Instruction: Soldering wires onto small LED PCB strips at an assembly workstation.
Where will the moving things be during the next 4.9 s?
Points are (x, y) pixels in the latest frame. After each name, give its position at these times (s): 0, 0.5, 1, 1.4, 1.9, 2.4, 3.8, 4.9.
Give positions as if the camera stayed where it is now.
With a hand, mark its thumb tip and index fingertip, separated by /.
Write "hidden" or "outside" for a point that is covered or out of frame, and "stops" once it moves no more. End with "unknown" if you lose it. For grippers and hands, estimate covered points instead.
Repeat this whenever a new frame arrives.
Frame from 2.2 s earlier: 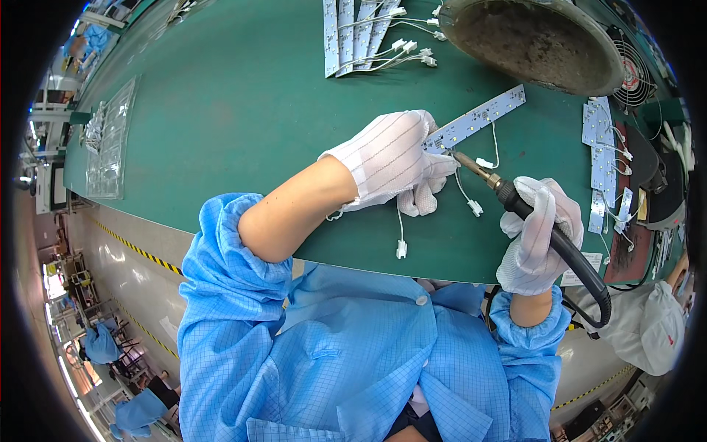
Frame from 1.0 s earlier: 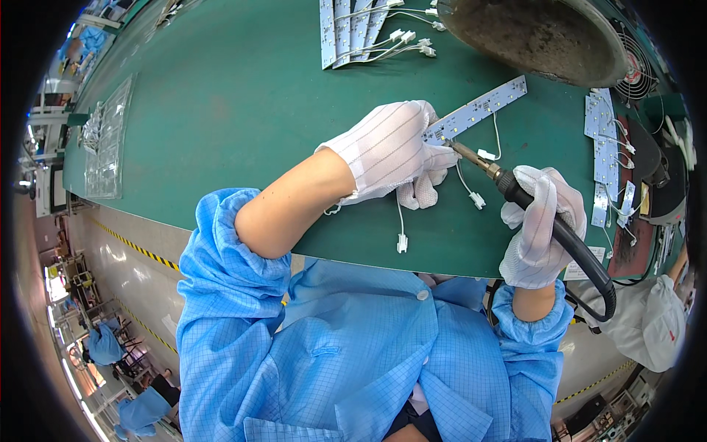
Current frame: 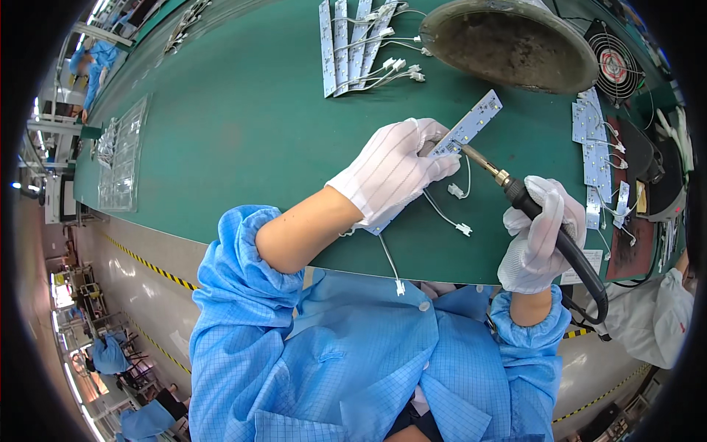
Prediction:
LED PCB strip with white wires: (433, 157) (435, 159) (434, 159) (433, 155) (431, 156) (411, 195) (397, 214) (395, 214)
left hand: (453, 164)/(440, 145) (453, 170)/(442, 157) (453, 164)/(438, 149) (450, 159)/(433, 145) (451, 162)/(432, 148) (431, 197)/(405, 175) (447, 173)/(437, 159) (448, 189)/(429, 159)
right hand: (532, 200)/(546, 183) (528, 213)/(535, 183) (529, 208)/(532, 182) (523, 203)/(546, 182) (528, 205)/(531, 182) (538, 196)/(561, 184) (519, 206)/(541, 181) (534, 210)/(532, 186)

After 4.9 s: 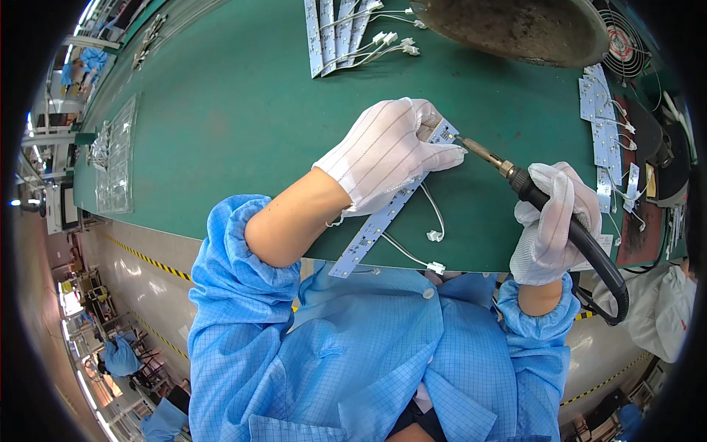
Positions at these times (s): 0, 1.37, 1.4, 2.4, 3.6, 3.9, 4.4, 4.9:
soldering iron with black handle: (532, 192) (543, 177) (539, 174) (567, 169) (524, 193) stops
LED PCB strip with white wires: (394, 197) (206, 93) stops
LED PCB strip with white wires: (313, 33) (313, 33) (313, 33) (392, 162) (448, 136) stops
left hand: (451, 169)/(429, 136) (326, 35)/(296, 49) (330, 41)/(300, 52) (378, 181)/(384, 174) (443, 158)/(435, 141) (442, 157)/(439, 122) (443, 156)/(434, 132) (443, 152)/(431, 128)
right hand: (547, 192)/(545, 165) (549, 161)/(535, 153) (547, 157)/(532, 150) (582, 157)/(571, 139) (537, 194)/(537, 170) (527, 194)/(539, 168) (532, 198)/(539, 173) (537, 195)/(537, 166)

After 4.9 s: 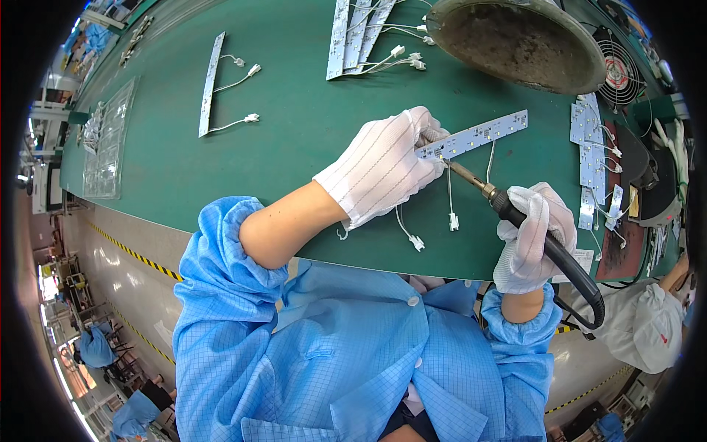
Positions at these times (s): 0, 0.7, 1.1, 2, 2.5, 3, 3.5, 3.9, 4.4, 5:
soldering iron with black handle: (509, 212) (535, 203) (517, 213) (506, 210) (511, 213) (508, 213) (534, 205) (534, 209) (523, 205) (530, 205)
LED PCB strip with white wires: (443, 148) (432, 180) (418, 173) (416, 172) (415, 172) (413, 172) (388, 191) (395, 206) stops
left hand: (437, 165)/(428, 142) (451, 187)/(433, 136) (445, 172)/(420, 158) (444, 180)/(416, 158) (443, 178)/(411, 156) (442, 178)/(409, 157) (441, 144)/(399, 113) (458, 176)/(448, 151) (442, 176)/(451, 164) (457, 176)/(448, 149)
right hand: (524, 211)/(526, 184) (529, 199)/(563, 188) (530, 218)/(535, 194) (523, 218)/(522, 196) (531, 219)/(527, 193) (530, 216)/(526, 193) (530, 203)/(563, 192) (531, 202)/(557, 191) stops

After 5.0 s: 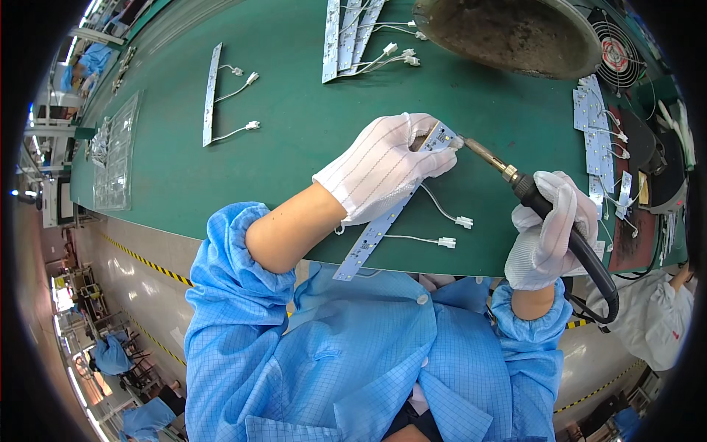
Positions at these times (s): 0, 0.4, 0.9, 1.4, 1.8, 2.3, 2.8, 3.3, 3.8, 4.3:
soldering iron with black handle: (534, 197) (525, 197) (524, 198) (551, 197) (544, 185) (548, 182) (541, 189) (561, 177) (514, 196) (510, 193)
LED PCB strip with white wires: (394, 202) (394, 203) (394, 203) (373, 200) (199, 101) stops
LED PCB strip with white wires: (330, 35) (330, 35) (330, 35) (330, 35) (330, 35) (330, 35) (273, 7) (415, 158) (441, 137) (438, 139)
left hand: (457, 171)/(448, 144) (454, 172)/(450, 148) (451, 166)/(445, 145) (366, 209)/(361, 165) (207, 87)/(200, 91) (352, 35)/(324, 50) (271, 11)/(287, 10) (387, 177)/(394, 160) (430, 153)/(437, 143) (437, 157)/(438, 138)
right hand: (538, 195)/(555, 181) (522, 201)/(544, 176) (533, 199)/(533, 174) (542, 191)/(558, 172) (553, 183)/(558, 162) (561, 163)/(545, 156) (535, 180)/(556, 167) (580, 170)/(563, 156) (517, 195)/(528, 172) (513, 194)/(524, 174)

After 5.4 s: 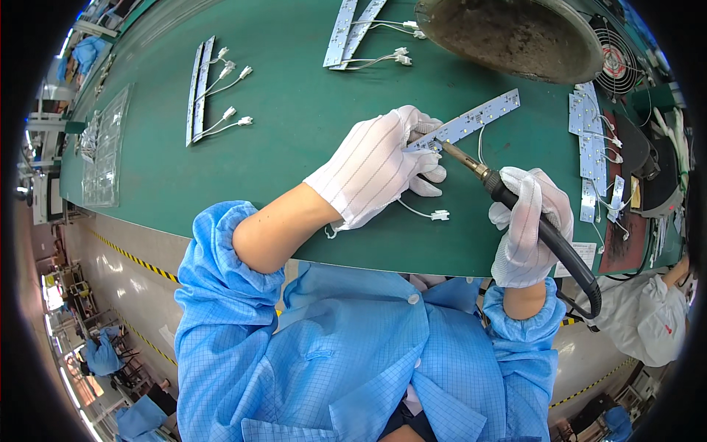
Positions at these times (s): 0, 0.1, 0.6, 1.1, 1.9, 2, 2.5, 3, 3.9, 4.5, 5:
soldering iron with black handle: (505, 194) (504, 194) (507, 198) (505, 199) (535, 192) (529, 197) (518, 200) (515, 199) (519, 202) (541, 199) (530, 200)
LED PCB strip with white wires: (437, 137) (437, 137) (437, 137) (437, 137) (422, 175) (421, 161) (424, 160) (423, 159) (422, 157) (395, 185) (394, 202)
left hand: (431, 153)/(435, 137) (431, 153)/(435, 137) (429, 153)/(433, 135) (429, 152)/(431, 134) (438, 183)/(418, 163) (440, 171)/(418, 156) (446, 166)/(434, 157) (445, 169)/(427, 152) (446, 166)/(429, 151) (428, 173)/(386, 149) (452, 160)/(435, 147)
right hand: (521, 191)/(516, 173) (521, 191)/(517, 173) (510, 199)/(527, 171) (521, 198)/(517, 177) (535, 183)/(564, 178) (529, 189)/(558, 180) (515, 197)/(534, 177) (516, 200)/(532, 176) (525, 199)/(541, 174) (535, 193)/(567, 177) (524, 198)/(558, 180)

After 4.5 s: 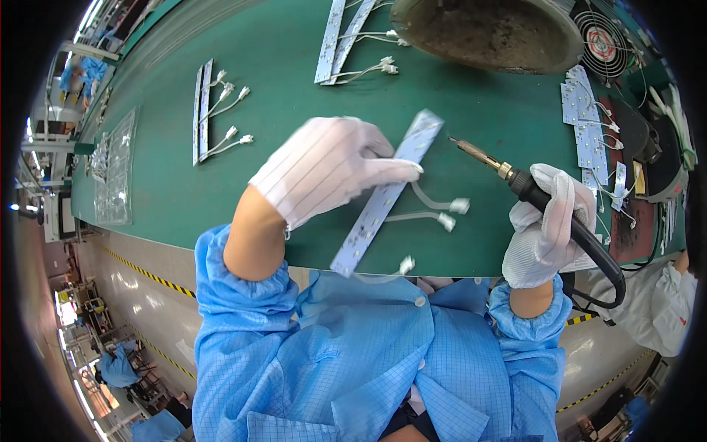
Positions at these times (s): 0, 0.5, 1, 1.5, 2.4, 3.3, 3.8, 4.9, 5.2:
soldering iron with black handle: (530, 192) (520, 195) (517, 192) (525, 192) (518, 194) (532, 189) (526, 172) (536, 173) (534, 171)
LED PCB strip with white wires: (387, 191) (389, 208) (390, 208) (388, 208) (389, 207) (171, 120) (186, 116) stops
LED PCB strip with white wires: (330, 36) (330, 36) (330, 36) (330, 36) (330, 36) (330, 36) (330, 36) (315, 149) (378, 153)
left hand: (416, 177)/(377, 158) (440, 163)/(424, 151) (430, 175)/(438, 165) (433, 176)/(437, 167) (437, 165)/(433, 147) (177, 114)/(172, 115) (299, 42)/(287, 51) (297, 194)/(310, 141) (375, 184)/(373, 138)
right hand: (524, 187)/(555, 167) (515, 193)/(546, 171) (514, 192)/(545, 177) (519, 187)/(555, 175) (519, 194)/(538, 176) (537, 190)/(547, 167) (546, 155)/(529, 147) (545, 173)/(553, 147) (544, 169)/(545, 143)

